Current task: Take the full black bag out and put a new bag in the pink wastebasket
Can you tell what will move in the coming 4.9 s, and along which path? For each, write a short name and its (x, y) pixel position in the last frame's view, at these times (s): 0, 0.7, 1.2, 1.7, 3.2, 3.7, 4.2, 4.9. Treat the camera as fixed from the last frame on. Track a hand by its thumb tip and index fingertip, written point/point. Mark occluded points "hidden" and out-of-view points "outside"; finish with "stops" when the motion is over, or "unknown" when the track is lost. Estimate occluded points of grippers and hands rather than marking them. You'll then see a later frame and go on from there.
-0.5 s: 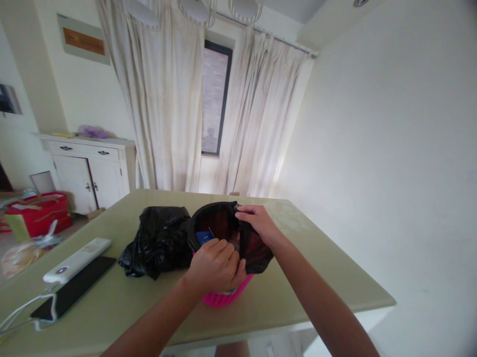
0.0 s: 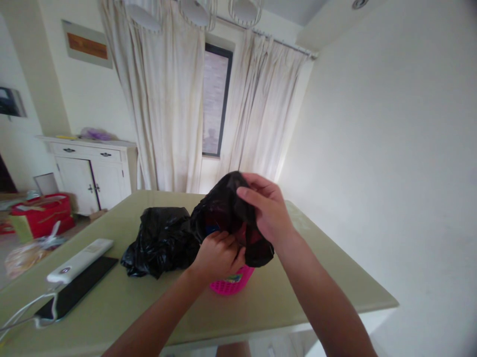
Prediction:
full black trash bag: (230, 220) (243, 237) (247, 236) (245, 238) (245, 231) (241, 231) (235, 230) (235, 230)
left hand: (242, 246)/(236, 253) (198, 250)/(184, 214) (208, 282)/(196, 230) (188, 257)/(197, 240) (206, 221)/(220, 217) (222, 221)/(232, 213) (215, 189)/(226, 195) (208, 188)/(231, 206)
right hand: (237, 190)/(238, 178) (312, 205)/(329, 197) (224, 279)/(221, 239) (230, 278)/(213, 256) (290, 219)/(280, 196) unknown

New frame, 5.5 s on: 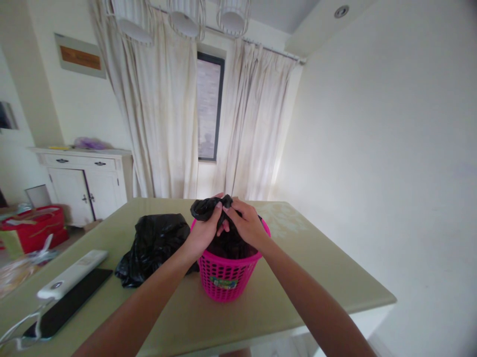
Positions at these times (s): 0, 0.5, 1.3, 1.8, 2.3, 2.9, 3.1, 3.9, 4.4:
full black trash bag: (227, 236) (229, 237) (223, 236) (224, 240) (282, 190) (291, 240) (293, 254) (286, 267) (286, 267)
empty black trash bag: (154, 246) (154, 246) (154, 246) (154, 246) (154, 246) (158, 253) (146, 224) (270, 203) (229, 227)
left hand: (223, 201)/(229, 204) (215, 224)/(233, 207) (211, 207)/(209, 217) (207, 232)/(203, 213) (192, 265)/(200, 252) (128, 252)/(140, 255) (119, 237)/(124, 227) (230, 230)/(233, 202) (215, 212)/(216, 214)
right hand: (222, 207)/(224, 220) (225, 218)/(223, 223) (239, 233)/(236, 235) (231, 249)/(225, 225) (307, 184)/(309, 183) unknown

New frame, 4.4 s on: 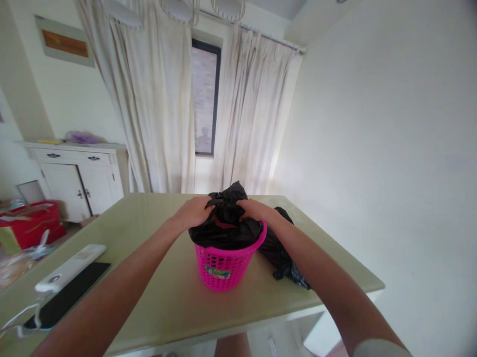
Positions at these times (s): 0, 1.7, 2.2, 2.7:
empty black trash bag: (226, 220) (224, 231) (213, 242) (206, 254)
left hand: (212, 205)/(213, 207) (187, 235)/(186, 234) (179, 239)/(180, 234) (179, 236)/(181, 233)
right hand: (240, 219)/(234, 208) (269, 221)/(262, 201) (230, 233)/(227, 232) (235, 237)/(228, 239)

